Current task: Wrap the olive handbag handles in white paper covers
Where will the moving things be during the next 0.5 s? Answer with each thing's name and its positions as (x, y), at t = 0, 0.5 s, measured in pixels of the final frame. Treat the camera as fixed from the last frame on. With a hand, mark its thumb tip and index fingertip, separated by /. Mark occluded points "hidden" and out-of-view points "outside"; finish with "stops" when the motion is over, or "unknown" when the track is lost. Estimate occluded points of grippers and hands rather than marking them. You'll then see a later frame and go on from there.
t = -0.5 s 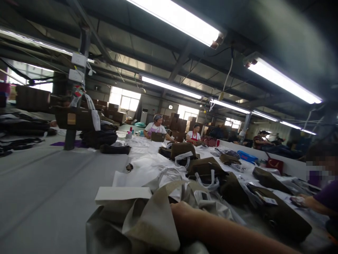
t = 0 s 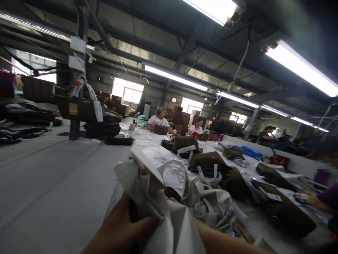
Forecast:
large white paper sheet: (156, 208) (160, 195)
left hand: (151, 216)/(149, 192) (159, 224)/(170, 210)

